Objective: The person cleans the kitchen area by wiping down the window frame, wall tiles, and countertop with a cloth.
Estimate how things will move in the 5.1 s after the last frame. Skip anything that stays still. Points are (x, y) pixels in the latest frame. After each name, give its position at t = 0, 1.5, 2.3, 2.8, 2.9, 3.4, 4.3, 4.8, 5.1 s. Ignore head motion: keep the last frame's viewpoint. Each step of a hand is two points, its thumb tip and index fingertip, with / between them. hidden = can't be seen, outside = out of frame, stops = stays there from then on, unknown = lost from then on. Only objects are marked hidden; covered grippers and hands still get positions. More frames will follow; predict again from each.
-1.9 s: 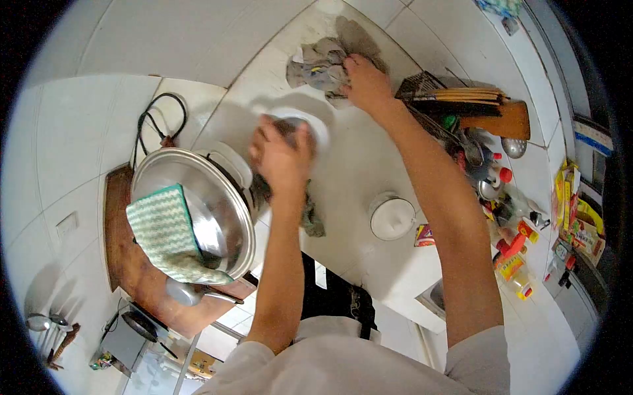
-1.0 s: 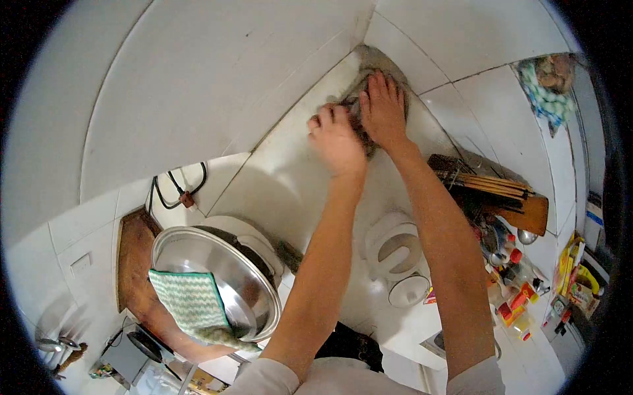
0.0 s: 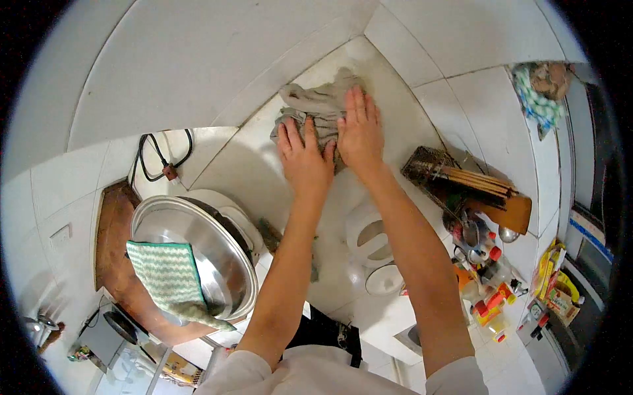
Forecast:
gray-brown cleaning cloth: (321, 114) (301, 125) (320, 121) (296, 149) (298, 151) (291, 147) (297, 150) (313, 156) (312, 179)
left hand: (327, 141)/(308, 120) (317, 156)/(290, 133) (307, 156)/(299, 137) (302, 183)/(293, 166) (304, 189)/(294, 171) (307, 188)/(295, 166) (306, 188)/(294, 170) (308, 186)/(295, 168) (302, 183)/(291, 170)
right hand: (343, 116)/(352, 91) (346, 83)/(360, 72) (338, 88)/(368, 75) (310, 150)/(299, 129) (322, 132)/(318, 108) (314, 133)/(308, 110) (314, 125)/(302, 106) (329, 179)/(337, 160) (319, 221)/(326, 209)

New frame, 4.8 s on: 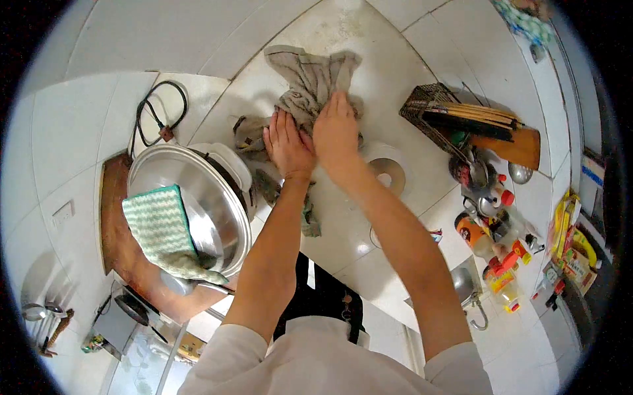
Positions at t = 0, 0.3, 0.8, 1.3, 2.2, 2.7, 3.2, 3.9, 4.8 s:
gray-brown cleaning cloth: (305, 99) (306, 122) (305, 148) (289, 149) (293, 86) (286, 84) (282, 94) (284, 84) (303, 78)
left hand: (302, 130)/(288, 112) (296, 130)/(284, 117) (296, 116)/(289, 99) (292, 120)/(285, 103) (292, 127)/(278, 115) (304, 128)/(290, 111) (306, 128)/(292, 112) (307, 129)/(294, 108) (299, 125)/(277, 106)
right hand: (323, 120)/(330, 101) (315, 164)/(322, 151) (310, 212)/(321, 200) (319, 176)/(329, 173) (326, 65)/(332, 41) (295, 43)/(305, 23) (301, 75)/(295, 60) (304, 51)/(300, 42) (338, 27)/(340, 11)

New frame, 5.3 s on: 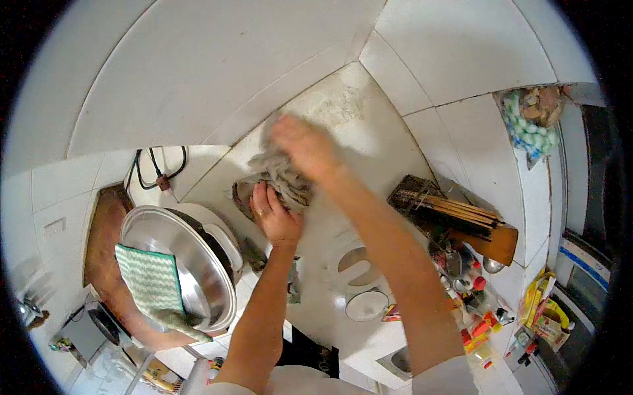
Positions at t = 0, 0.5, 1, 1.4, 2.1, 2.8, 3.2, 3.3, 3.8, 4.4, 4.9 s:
gray-brown cleaning cloth: (279, 173) (295, 162) (300, 156) (299, 158) (324, 168) (322, 158) (321, 148) (322, 151) (314, 146) (324, 154) (319, 144)
right hand: (297, 134)/(290, 123) (309, 113)/(309, 98) (306, 115)/(308, 98) (315, 111)/(312, 97) (387, 143)/(405, 136) (352, 129)/(362, 111) (349, 116)/(362, 96) (348, 115)/(362, 96) (350, 99)/(364, 81) (378, 129)/(392, 117) (361, 108)/(377, 97)

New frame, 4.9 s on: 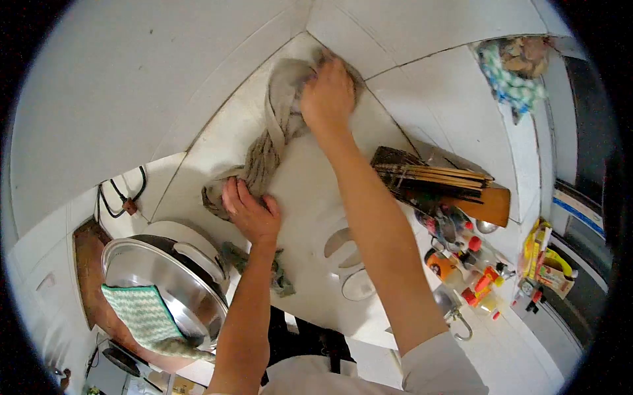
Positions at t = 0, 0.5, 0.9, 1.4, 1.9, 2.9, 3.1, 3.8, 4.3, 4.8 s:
gray-brown cleaning cloth: (277, 128) (276, 127) (297, 141) (289, 140) (270, 146) (268, 150) (268, 149) (253, 168) (261, 161) (272, 155)
right hand: (316, 80)/(332, 66) (310, 76)/(326, 59) (351, 111)/(378, 110) (331, 100)/(350, 85) (273, 99)/(270, 77) (269, 77)/(276, 60) (280, 70)/(285, 56) (235, 126)/(230, 113) (272, 93)/(268, 75) (273, 84)/(276, 61)

